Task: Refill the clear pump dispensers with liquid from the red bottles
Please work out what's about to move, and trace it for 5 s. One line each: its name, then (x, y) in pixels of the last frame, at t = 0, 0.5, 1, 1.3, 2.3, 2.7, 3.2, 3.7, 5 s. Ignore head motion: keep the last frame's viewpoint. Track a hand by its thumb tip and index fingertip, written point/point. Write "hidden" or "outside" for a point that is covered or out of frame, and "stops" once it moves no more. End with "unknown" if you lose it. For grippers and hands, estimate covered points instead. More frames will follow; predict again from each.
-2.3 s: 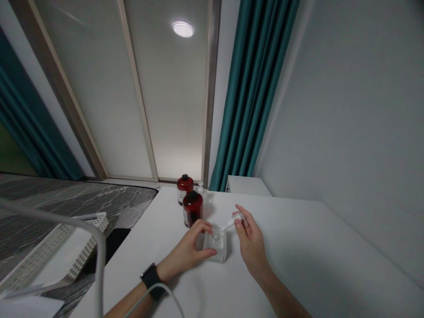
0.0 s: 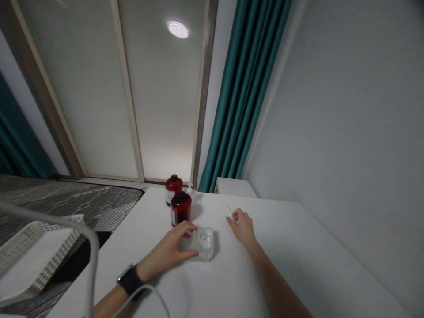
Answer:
red refill bottle: (181, 209) (181, 209) (181, 209) (181, 211) (180, 216) (182, 219) (185, 220) stops
black bottle cap: (181, 195) (181, 195) (181, 195) (181, 195) (186, 206) (191, 213) (194, 216) stops
left hand: (196, 252)/(198, 232) (193, 246)/(198, 230) (172, 216)/(168, 204) (181, 213)/(174, 193) (186, 223)/(176, 200) (185, 227)/(180, 205) (186, 229)/(184, 207) (187, 229)/(184, 206) (189, 231)/(185, 207)
right hand: (229, 218)/(233, 218) (231, 214)/(229, 211) (203, 255)/(202, 223) (203, 249)/(204, 219) (209, 225)/(205, 213) (187, 215)/(190, 212) (191, 221)/(190, 219) (196, 224)/(184, 226) (194, 223)/(189, 205)

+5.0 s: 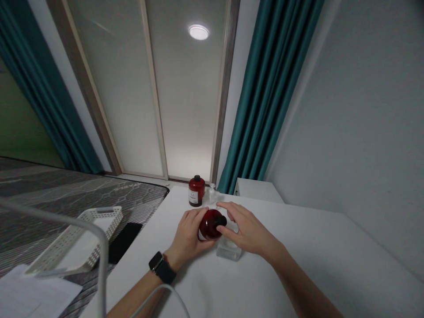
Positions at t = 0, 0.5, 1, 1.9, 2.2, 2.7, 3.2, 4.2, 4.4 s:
clear square dispenser bottle: (229, 246) (229, 246) (229, 246) (229, 246) (229, 246) (229, 246) (230, 243) (239, 240) (244, 244)
black bottle cap: (222, 221) (222, 222) (229, 217) (253, 239) (254, 237) (254, 237) (254, 238) hidden hidden
left hand: (213, 234)/(210, 209) (212, 234)/(210, 210) (211, 233)/(205, 206) (212, 228)/(205, 205) (212, 227)/(205, 205) (210, 227)/(202, 201) (212, 231)/(206, 205) (223, 243)/(212, 213) (224, 250)/(213, 215)
right hand: (220, 227)/(214, 208) (216, 228)/(215, 223) (221, 222)/(221, 219) (251, 242)/(245, 229) (253, 241)/(246, 229) (249, 231)/(242, 227) (223, 252)/(233, 218) (230, 255)/(242, 224) (232, 258)/(245, 226)

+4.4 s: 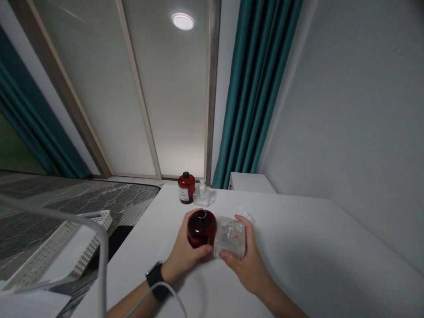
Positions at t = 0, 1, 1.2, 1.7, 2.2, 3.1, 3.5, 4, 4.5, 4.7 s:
clear square dispenser bottle: (230, 238) (229, 237) (227, 240) (230, 241) (236, 241) (237, 236) (235, 232) (233, 229) stops
red refill bottle: (201, 229) (200, 232) (200, 234) (203, 234) (208, 236) (210, 235) stops
left hand: (211, 246)/(201, 211) (204, 250)/(206, 216) (205, 250)/(206, 217) (208, 251)/(208, 218) (214, 253)/(213, 220) (218, 252)/(212, 218) (218, 249)/(211, 217) (217, 248)/(209, 216) stops
right hand: (221, 252)/(234, 219) (228, 248)/(240, 210) (227, 251)/(234, 212) (228, 251)/(233, 213) (234, 253)/(237, 212) (236, 248)/(230, 203) (235, 245)/(228, 200) (234, 243)/(226, 199) (233, 242)/(223, 198) (232, 242)/(222, 197)

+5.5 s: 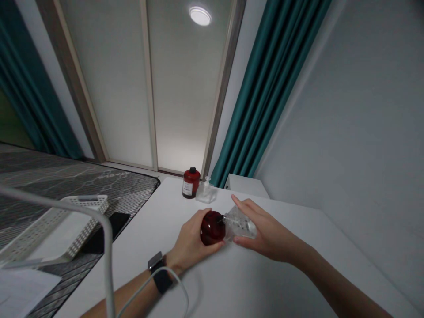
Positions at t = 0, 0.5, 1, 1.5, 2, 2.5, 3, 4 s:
clear square dispenser bottle: (240, 224) (240, 224) (238, 223) (238, 222) (236, 220) (236, 220) stops
right hand: (236, 237)/(229, 195) (236, 238)/(229, 195) (234, 236)/(226, 194) (233, 235)/(226, 193) (230, 234)/(223, 193) stops

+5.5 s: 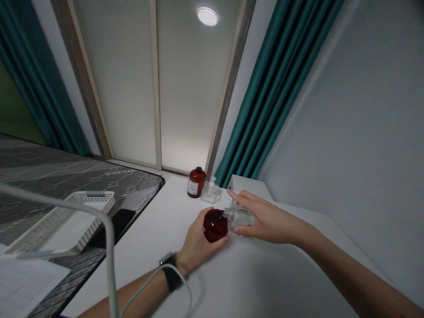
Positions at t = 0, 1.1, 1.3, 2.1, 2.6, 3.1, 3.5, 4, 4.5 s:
clear square dispenser bottle: (241, 217) (239, 216) (238, 215) (236, 213) stops
right hand: (235, 230)/(225, 191) (233, 228)/(224, 191) (232, 227)/(221, 190) (229, 225)/(221, 188) (229, 223)/(220, 187) stops

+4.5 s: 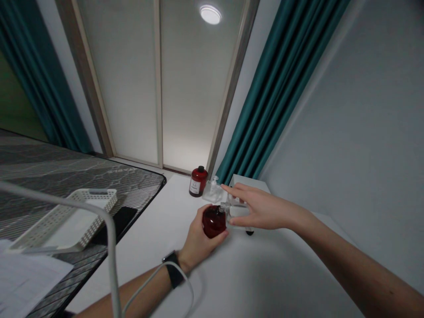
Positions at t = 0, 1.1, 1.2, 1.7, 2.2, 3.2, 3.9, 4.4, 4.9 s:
clear square dispenser bottle: (238, 210) (237, 208) (237, 208) (246, 218) (250, 221) (255, 218) (247, 196) (241, 190) (232, 186)
red refill bottle: (214, 221) (212, 220) (213, 220) (218, 227) (223, 230) (231, 234) (234, 225) stops
left hand: (224, 231)/(213, 206) (222, 228)/(211, 205) (223, 229)/(211, 204) (228, 239)/(218, 211) (231, 245)/(222, 213) (230, 242)/(237, 213) (230, 201)/(235, 192) (236, 186)/(238, 180) (234, 180)/(233, 180)
right hand: (230, 222)/(220, 186) (228, 219)/(218, 185) (229, 220)/(218, 185) (240, 231)/(227, 193) (247, 224)/(247, 200) (253, 220)/(261, 208) (246, 199)/(249, 186) (240, 199)/(242, 179) (253, 196)/(250, 191)

